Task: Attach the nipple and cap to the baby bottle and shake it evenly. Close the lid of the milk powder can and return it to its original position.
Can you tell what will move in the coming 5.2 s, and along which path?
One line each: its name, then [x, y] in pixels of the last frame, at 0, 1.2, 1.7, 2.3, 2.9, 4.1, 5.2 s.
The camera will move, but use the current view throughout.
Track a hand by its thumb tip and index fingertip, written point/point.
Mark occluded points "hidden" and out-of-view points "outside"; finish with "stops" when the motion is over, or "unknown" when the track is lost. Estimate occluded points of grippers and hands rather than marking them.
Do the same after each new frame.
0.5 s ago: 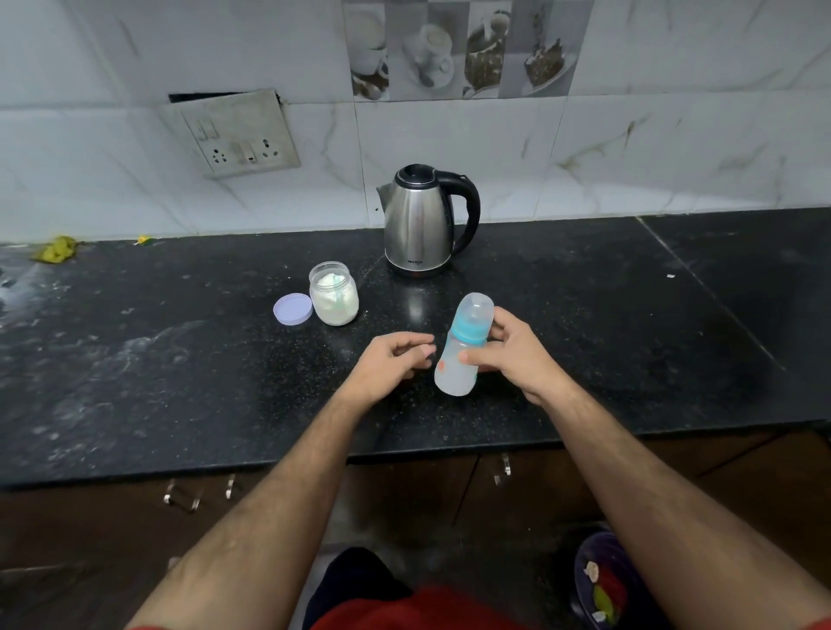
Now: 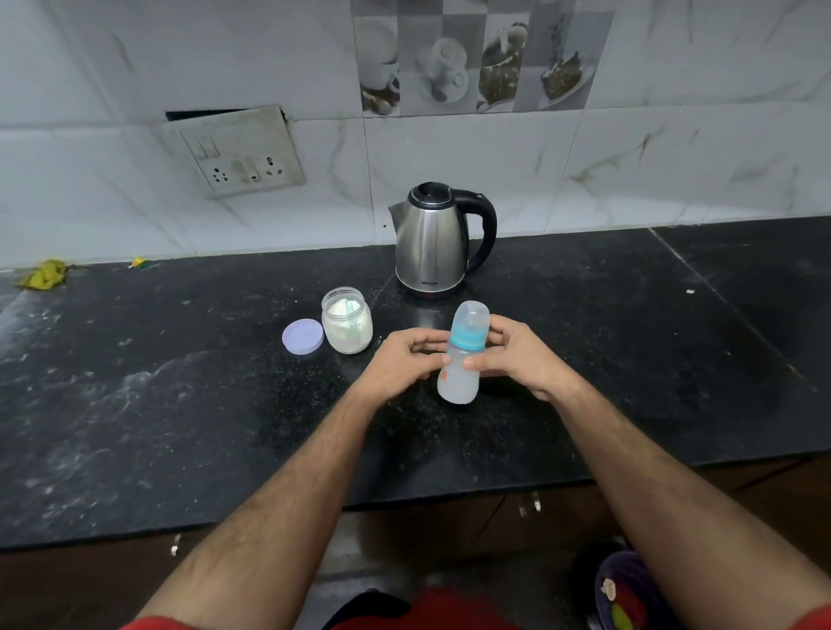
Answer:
baby bottle with teal collar: [464, 353] [464, 287] stops
clear milk powder jar: [347, 322] [347, 322] [347, 322] [347, 322] [347, 321] [360, 249] [367, 263]
round lavender jar lid: [303, 336] [303, 336] [303, 336] [303, 336] [303, 336] [303, 336] [312, 255]
left hand: [448, 359]/[453, 337] [451, 301]/[457, 280] [454, 305]/[451, 282] [388, 349]/[390, 336] [345, 339]/[323, 307] [331, 239]/[325, 225] [300, 234]/[311, 249]
right hand: [464, 366]/[460, 326] [466, 304]/[462, 277] [467, 303]/[464, 269] [427, 336]/[430, 328] [369, 344]/[365, 311] [343, 285]/[371, 236] [354, 298]/[377, 245]

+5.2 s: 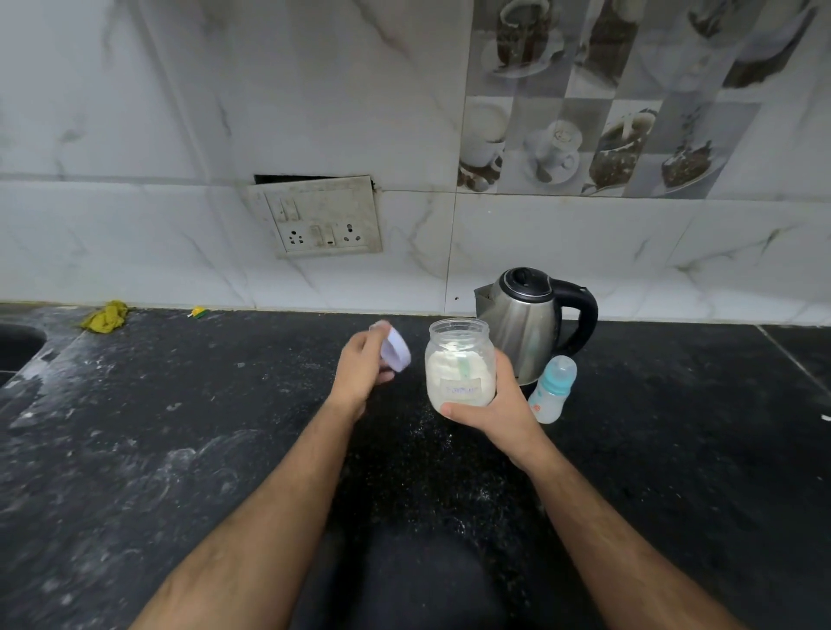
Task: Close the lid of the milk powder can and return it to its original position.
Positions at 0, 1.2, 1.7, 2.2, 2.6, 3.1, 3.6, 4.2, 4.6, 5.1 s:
clear milk powder jar: [460, 369] [455, 378] [453, 383] [468, 381] [471, 384] [480, 375] [467, 387] [476, 377] [490, 397] [497, 426]
round lavender jar lid: [392, 346] [458, 320] [463, 328] [467, 328] [479, 331] [479, 329] [470, 329] [479, 329] [488, 354] [497, 397]
left hand: [385, 324]/[391, 338] [474, 299]/[494, 308] [481, 312]/[480, 330] [450, 322]/[449, 302] [506, 320]/[490, 315] [465, 335]/[460, 304] [497, 343]/[482, 325] [509, 316]/[483, 272] [457, 377]/[484, 385] [478, 416]/[482, 399]
right hand: [444, 413]/[473, 349] [434, 420]/[465, 346] [422, 430]/[468, 350] [448, 421]/[472, 356] [439, 425]/[485, 348] [449, 419]/[488, 349] [442, 437]/[477, 355] [451, 424]/[490, 347] [471, 447]/[507, 375] [489, 460]/[507, 402]

